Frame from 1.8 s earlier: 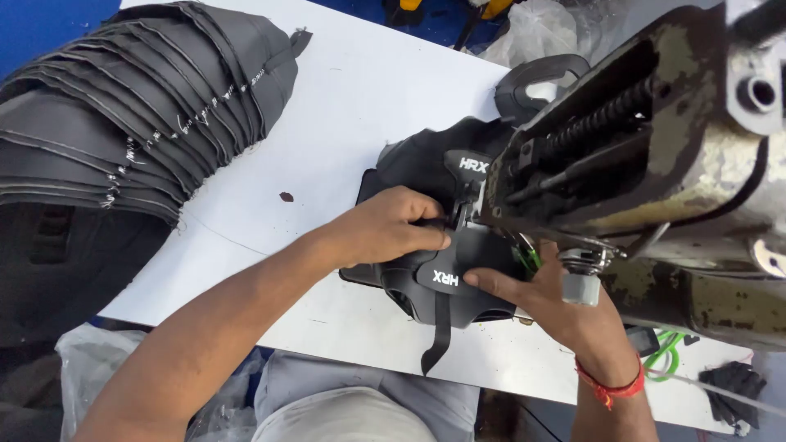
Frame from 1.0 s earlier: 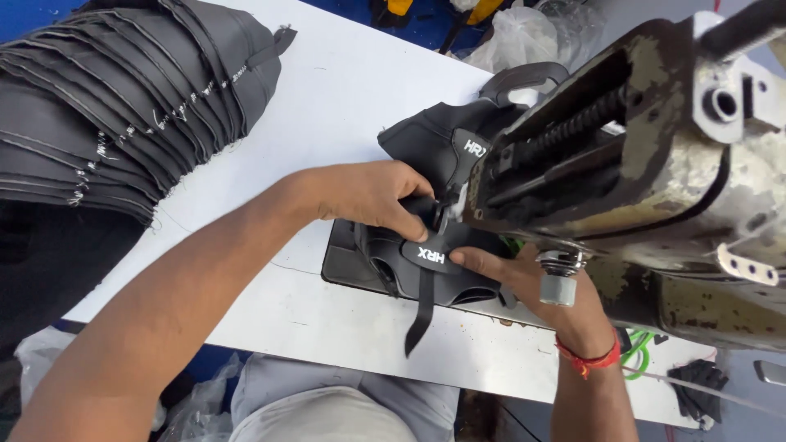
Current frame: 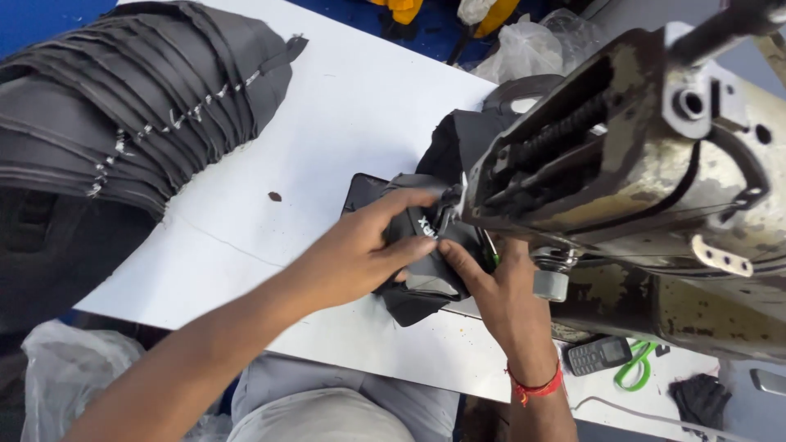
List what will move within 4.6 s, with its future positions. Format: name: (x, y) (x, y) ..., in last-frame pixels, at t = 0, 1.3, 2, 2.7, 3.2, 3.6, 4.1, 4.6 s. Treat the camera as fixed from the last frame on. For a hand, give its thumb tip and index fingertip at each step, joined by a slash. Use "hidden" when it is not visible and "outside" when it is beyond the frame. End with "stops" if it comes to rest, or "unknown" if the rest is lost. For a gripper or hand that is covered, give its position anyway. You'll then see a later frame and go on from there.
black HRX shoe upper: (457, 145) (457, 145) (457, 145) (336, 158) (381, 164) (373, 145) (367, 71) (366, 47)
black HRX shoe upper: (420, 252) (430, 240) (433, 234) (423, 237) (423, 237) (400, 237) (404, 253) (422, 244)
green-handled thread snips: (491, 253) hidden hidden hidden (507, 311) (471, 310) (423, 309) (517, 275)
left hand: (423, 234)/(427, 191) (422, 233)/(400, 196) (403, 160)/(391, 166) (352, 232)/(336, 210) (359, 203)/(333, 184) (342, 209)/(315, 197) (321, 157)/(287, 69) (405, 265)/(414, 215)
right hand: (445, 247)/(481, 215) (478, 210)/(482, 191) (503, 224)/(510, 211) (581, 259)/(554, 264) (477, 299)/(501, 287) (380, 236)/(419, 229) (409, 293)/(439, 276) (489, 266)/(478, 253)

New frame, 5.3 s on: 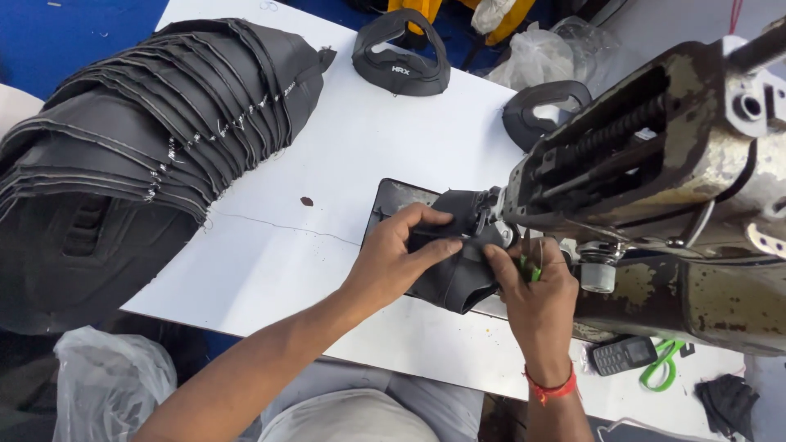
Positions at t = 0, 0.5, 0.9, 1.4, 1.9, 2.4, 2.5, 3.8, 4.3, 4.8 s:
black HRX shoe upper: (457, 252) (456, 249) (457, 249) (455, 248) (454, 247) (456, 248) (456, 246) (448, 239) (452, 235) (455, 223)
green-handled thread snips: (531, 263) (522, 261) (524, 259) (520, 262) (521, 259) (544, 261) (547, 260) (529, 259) (536, 254) (520, 251)
left hand: (454, 245)/(448, 225) (462, 244)/(447, 215) (462, 244)/(445, 216) (465, 248)/(447, 216) (462, 244)/(447, 214) (464, 244)/(449, 213) (462, 243)/(450, 213) (446, 228)/(450, 227) (457, 235)/(458, 229) (462, 220)/(464, 213)
right hand: (491, 251)/(508, 261) (486, 246)/(506, 257) (486, 245)/(505, 258) (487, 246)/(503, 260) (484, 246)/(498, 256) (503, 253)/(510, 252) (502, 251)/(510, 251) (484, 249)/(496, 230) stops

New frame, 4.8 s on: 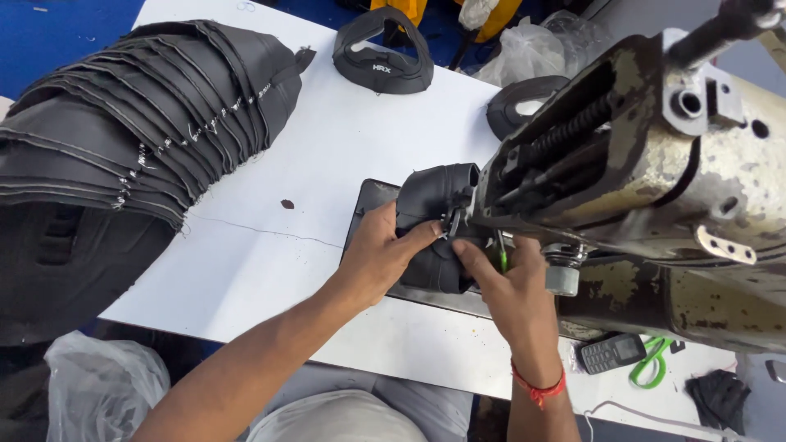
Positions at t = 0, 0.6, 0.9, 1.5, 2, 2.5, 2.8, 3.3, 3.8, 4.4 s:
black HRX shoe upper: (436, 227) (433, 222) (442, 216) (437, 202) (432, 202) (418, 219) (433, 238) (419, 244) (439, 246) (448, 232)
green-handled thread snips: (502, 254) (485, 310) (456, 316) (482, 279) (504, 259) (520, 294) (464, 301) (465, 303) (478, 291) (482, 271)
left hand: (441, 225)/(444, 217) (437, 244)/(438, 204) (441, 237)/(443, 189) (447, 215)/(436, 172) (439, 217)/(421, 183) (398, 232)/(402, 270) (421, 227)/(420, 191) (429, 242)/(437, 208) (435, 246)/(448, 210) (443, 224)/(452, 191)
right hand: (465, 245)/(480, 234) (446, 286)/(482, 251) (439, 296)/(450, 263) (464, 263)/(473, 230) (475, 250)/(479, 222) (485, 271)/(499, 246) (468, 281)/(460, 250) (474, 284)/(464, 249) (484, 263)/(473, 245) (496, 250)/(484, 226)

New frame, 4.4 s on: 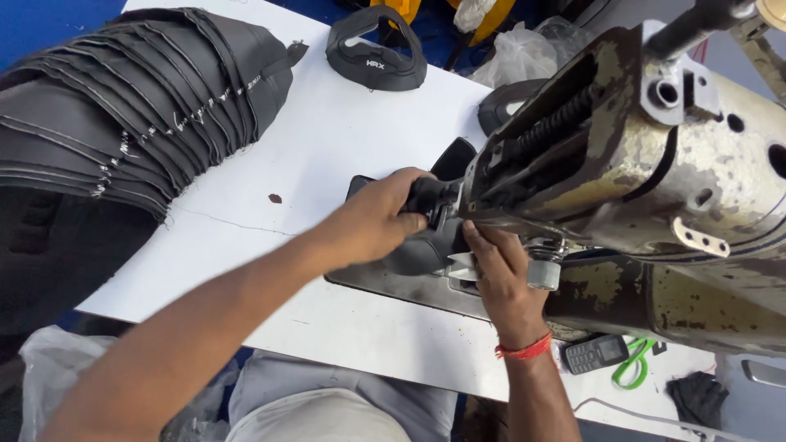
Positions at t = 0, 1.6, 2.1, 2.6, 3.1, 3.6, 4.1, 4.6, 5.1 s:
black HRX shoe upper: (430, 227) (418, 182) stops
black HRX shoe upper: hidden hidden hidden (255, 322) (360, 319) (420, 369) (448, 371) (445, 373) (443, 377)
green-handled thread snips: (464, 268) hidden (574, 284) (531, 332) (519, 375) (543, 375) (505, 418) (505, 408) (542, 387)
small black HRX logo patch: hidden (496, 288) (496, 288) (481, 306) (473, 367) (484, 356) (437, 377) (437, 373) (437, 358)
left hand: (426, 220)/(436, 187) (91, 190)/(78, 175) unknown
right hand: (479, 247)/(467, 222) (528, 256)/(534, 256) (540, 280)/(545, 282) (503, 322)/(492, 320) (481, 375)/(479, 382) (505, 365)/(503, 360) (458, 394)/(466, 385) (460, 387)/(462, 382) (486, 366)/(509, 328)

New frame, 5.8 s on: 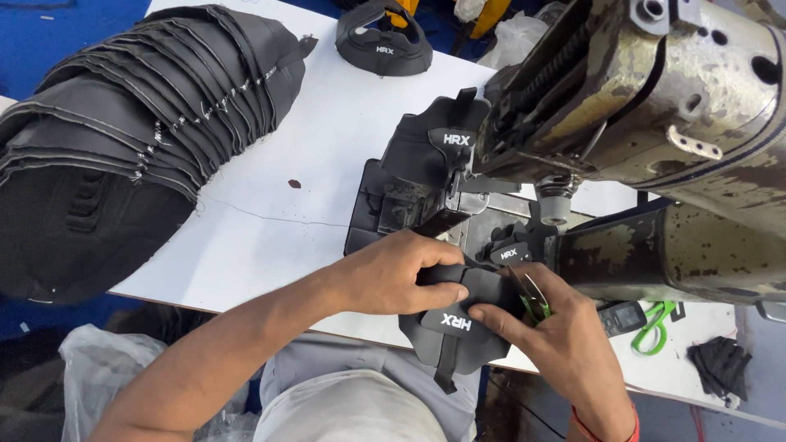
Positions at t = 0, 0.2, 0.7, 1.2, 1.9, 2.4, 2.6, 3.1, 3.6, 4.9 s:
black HRX shoe upper: (459, 317) (460, 316) (460, 315) (450, 291) (440, 223) (444, 214) (446, 211) (443, 198) (445, 207) (451, 195)
green-handled thread snips: (533, 301) (533, 300) (536, 294) (521, 272) (514, 212) (514, 203) (517, 206) (513, 199) (513, 214) hidden
small black HRX logo patch: (457, 320) (457, 320) (458, 317) (444, 294) (442, 231) (442, 221) (444, 211) (442, 192) (436, 191) (438, 166)
left hand: (458, 297)/(438, 289) (458, 296)/(444, 288) (459, 293)/(445, 285) (446, 267)/(434, 267) (441, 207)/(430, 216) (434, 206)/(443, 199) (438, 193)/(444, 191) (429, 167)/(419, 132) (440, 199)/(429, 166) (440, 181)/(418, 156)
right hand: (473, 309)/(500, 275) (476, 312)/(502, 277) (478, 314)/(512, 279) (464, 292)/(501, 247) (464, 230)/(487, 187) (466, 227)/(489, 187) (476, 224)/(499, 214) (476, 220)/(468, 193) (480, 212)/(484, 199) (494, 185)/(490, 171)

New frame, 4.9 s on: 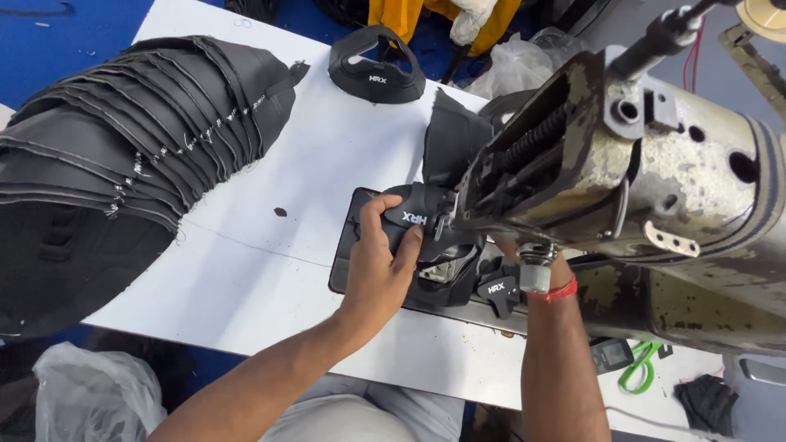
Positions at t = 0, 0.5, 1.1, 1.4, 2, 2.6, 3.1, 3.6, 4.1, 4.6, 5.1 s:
black HRX shoe upper: (454, 141) (454, 141) (311, 216) (314, 283) (341, 218) (316, 214) (371, 191) (381, 60) hidden hidden hidden
black HRX shoe upper: (430, 243) (429, 254) (419, 275) (419, 275) (419, 275) (405, 279) (406, 290) (426, 274) stops
green-handled thread snips: hidden hidden hidden hidden (486, 348) (400, 261) (464, 274) (510, 283) (485, 275) (485, 274) (488, 269)
small black HRX logo patch: (415, 219) (422, 210) (420, 263) (420, 263) (420, 263) hidden hidden (422, 264) stops
left hand: (418, 231)/(397, 203) (420, 215)/(414, 187) (350, 227)/(339, 227) (345, 170)/(349, 170) (340, 241)/(323, 233) (335, 271)/(312, 275) (350, 260)/(301, 250) (388, 299)/(402, 228) (405, 268)/(407, 235) (420, 268)/(406, 234) (415, 263)/(406, 233)
right hand: (477, 226)/(474, 211) (489, 255)/(469, 232) (553, 275)/(547, 263) (551, 308)/(517, 313) (460, 347)/(492, 331) (375, 265)/(420, 262) (385, 260)/(421, 244) (486, 291)/(481, 275) (449, 277)/(449, 272) (445, 269)/(464, 275) (452, 260)/(454, 260)

